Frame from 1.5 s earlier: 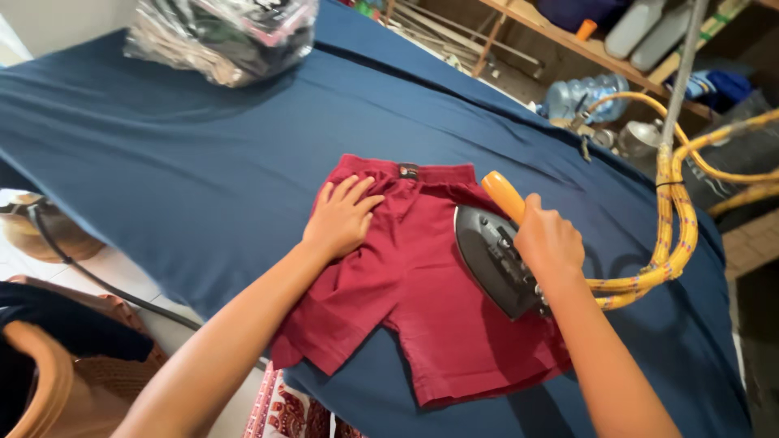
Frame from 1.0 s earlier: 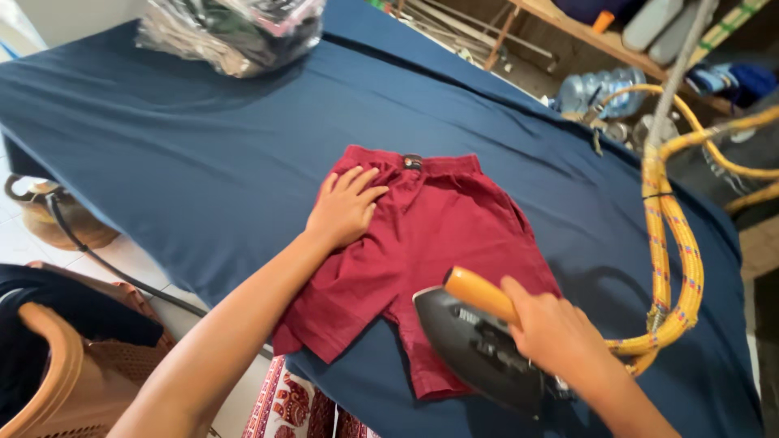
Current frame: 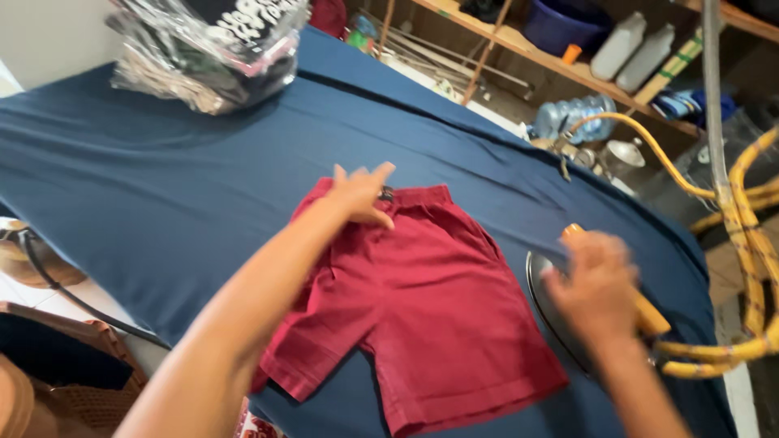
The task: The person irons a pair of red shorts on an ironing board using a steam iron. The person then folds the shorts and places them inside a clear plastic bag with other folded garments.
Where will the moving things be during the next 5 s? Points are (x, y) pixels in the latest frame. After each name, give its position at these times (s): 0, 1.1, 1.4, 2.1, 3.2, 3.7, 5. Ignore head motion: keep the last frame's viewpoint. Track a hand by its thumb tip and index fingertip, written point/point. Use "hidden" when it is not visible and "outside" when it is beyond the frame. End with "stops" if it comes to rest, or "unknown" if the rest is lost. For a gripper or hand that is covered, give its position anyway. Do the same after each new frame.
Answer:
red shorts: (396, 298) (407, 237) (391, 275) (387, 295) (388, 284) (394, 277) (409, 280)
steam iron with wooden handle: (584, 304) (591, 305) (591, 305) (576, 306) (421, 215) (439, 218) (527, 290)
left hand: (386, 229)/(386, 167) (276, 199)/(296, 183) (276, 228)/(262, 225) (345, 216)/(349, 186) (322, 192)/(320, 195) (307, 185)/(302, 188) (322, 269)/(300, 255)
right hand: (543, 277)/(566, 242) (435, 362)/(411, 325) (438, 434)/(435, 376) (580, 294)/(608, 275) (440, 200)/(445, 175) (465, 205)/(468, 183) (549, 267)/(570, 258)

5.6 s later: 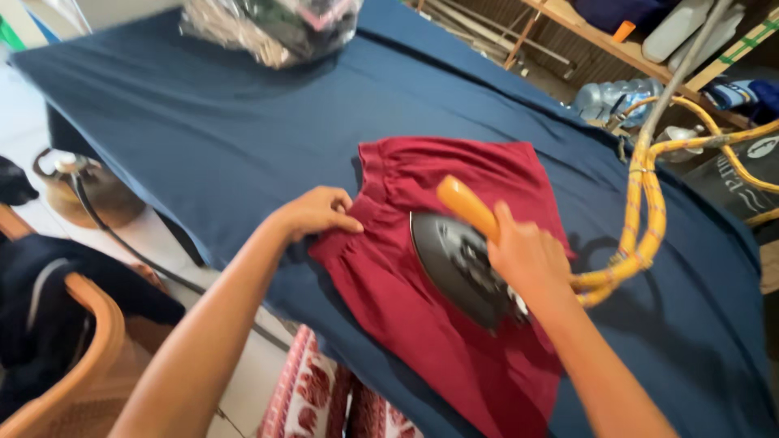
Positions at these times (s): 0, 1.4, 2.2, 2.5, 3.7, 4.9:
steam iron with wooden handle: (469, 258) (540, 327) (477, 275) (436, 298) (540, 306) (621, 326)
left hand: (360, 229)/(352, 217) (347, 210)/(336, 204) (362, 223)/(353, 198) (328, 211)/(318, 219) (359, 250)/(329, 231) (454, 294)/(456, 242)
right hand: (493, 235)/(503, 212) (576, 310)/(584, 292) (492, 252)/(507, 229) (452, 279)/(449, 253) (567, 293)/(582, 264) (639, 310)/(648, 300)

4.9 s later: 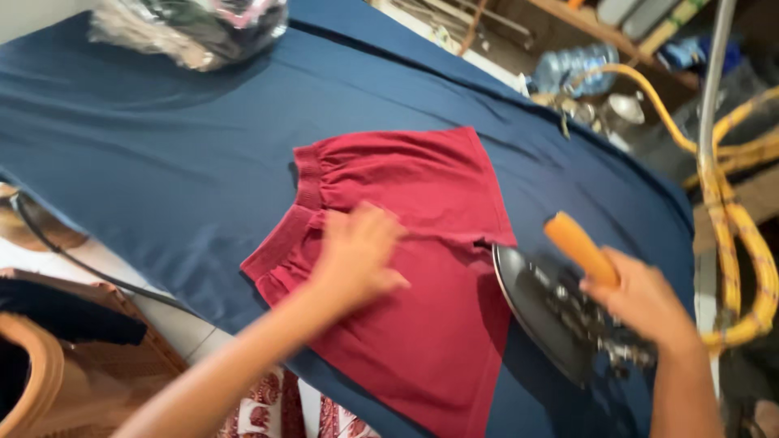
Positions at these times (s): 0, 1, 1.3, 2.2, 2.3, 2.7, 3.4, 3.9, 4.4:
red shorts: (402, 255) (402, 255) (381, 259) (347, 264) (347, 269) (357, 286) (354, 272) (347, 270) (353, 273)
steam iron with wooden handle: (562, 302) (582, 253) (582, 253) (582, 253) (582, 253) (582, 253) (582, 253) (582, 253) (576, 262)
left hand: (396, 289)/(393, 234) (441, 351)/(446, 315) (273, 267)/(233, 250) (233, 269)/(173, 214) (230, 278)/(186, 217) (368, 279)/(348, 212) (483, 318)/(478, 319) (448, 283)/(453, 228) (346, 157)/(332, 141)
right hand: (579, 283)/(588, 271) (466, 269)/(489, 229) (463, 257)/(476, 227) (432, 352)/(455, 289) (436, 373)/(443, 308) (548, 284)/(565, 245) (459, 184)/(477, 156) (487, 181)/(493, 146) (594, 258)/(619, 249)

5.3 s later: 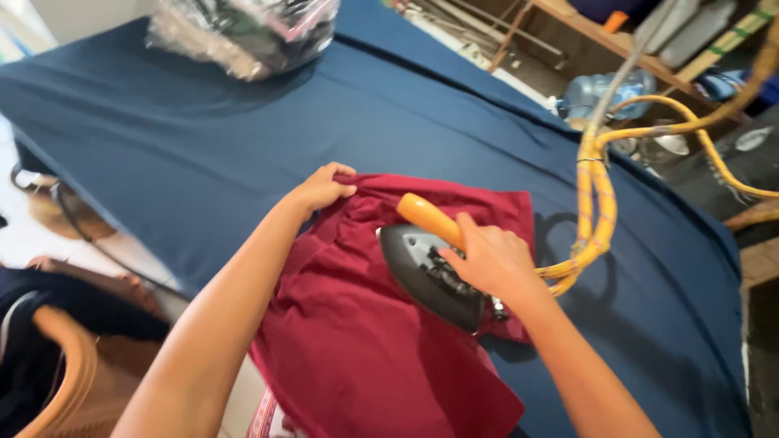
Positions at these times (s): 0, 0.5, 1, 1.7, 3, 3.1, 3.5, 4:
red shorts: (383, 304) (399, 299) stops
steam iron with wooden handle: (436, 268) (440, 222) (471, 273) (513, 263) (445, 270) (458, 279) (513, 280) (510, 261)
left hand: (351, 193)/(351, 180) (359, 190)/(335, 152) (370, 205)/(369, 170) (356, 206)/(361, 172) (353, 175)/(316, 161) (363, 191)/(315, 165) (381, 220)/(403, 182) (449, 255)/(454, 201)
right hand: (446, 253)/(467, 236) (469, 189)/(474, 187) (493, 251)/(504, 234) (529, 260)/(535, 252) (459, 247)/(450, 239) (477, 258)/(471, 248) (542, 257)/(554, 240) (526, 239)/(538, 232)

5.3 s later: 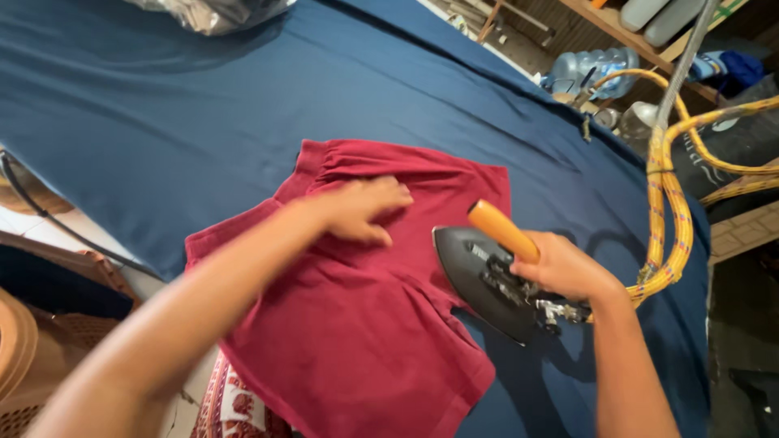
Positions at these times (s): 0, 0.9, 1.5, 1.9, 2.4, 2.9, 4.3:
steam iron with wooden handle: (493, 274) (364, 235) (464, 246) (520, 231) (481, 269) (507, 207) (347, 299)
left hand: (385, 246)/(409, 202) (299, 167)/(310, 150) (323, 174)/(332, 137) (375, 215)/(379, 178) (374, 208)/(372, 170) (377, 211)/(374, 173) (286, 196)/(262, 201)
right hand: (513, 268)/(518, 262) (373, 218)/(375, 194) (473, 230)/(484, 210) (531, 209)/(550, 202) (517, 252)/(512, 235) (540, 193)/(543, 181) (367, 279)/(363, 254)

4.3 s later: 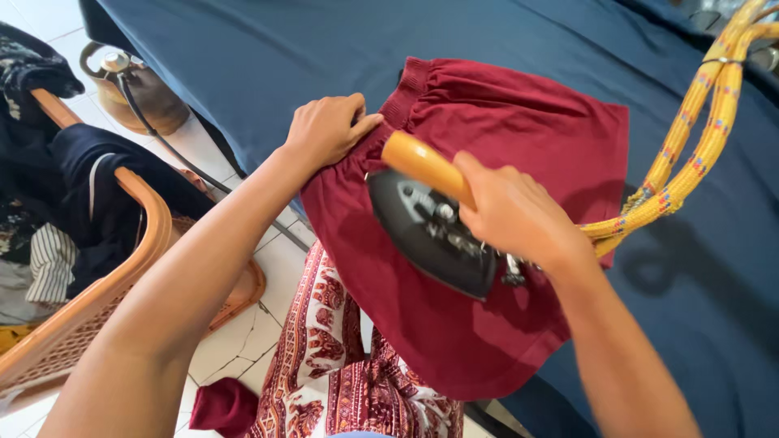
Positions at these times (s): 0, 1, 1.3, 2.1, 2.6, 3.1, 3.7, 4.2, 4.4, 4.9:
red shorts: (475, 213) (475, 213) (480, 205) (496, 192) (502, 193) (502, 205) (516, 196) (507, 184) (507, 184) (480, 201)
steam iron with wooden handle: (436, 225) (679, 270) (712, 276) stops
left hand: (380, 117)/(354, 122) (323, 151)/(335, 135) (286, 184)/(332, 178) (370, 122)/(388, 92) (401, 134)/(400, 112) (393, 166)/(386, 125) (383, 170)/(368, 161) (451, 246)/(489, 204) (448, 260)/(471, 193) (444, 113)/(461, 60)
right hand: (463, 204)/(462, 178) (714, 259)/(766, 220) (492, 401)/(484, 364) (556, 312)/(556, 299) (569, 335)/(618, 298) (590, 357)/(601, 305) (629, 261)/(647, 261) (517, 300)/(553, 231) (518, 309)/(513, 242) (558, 132)/(559, 87)

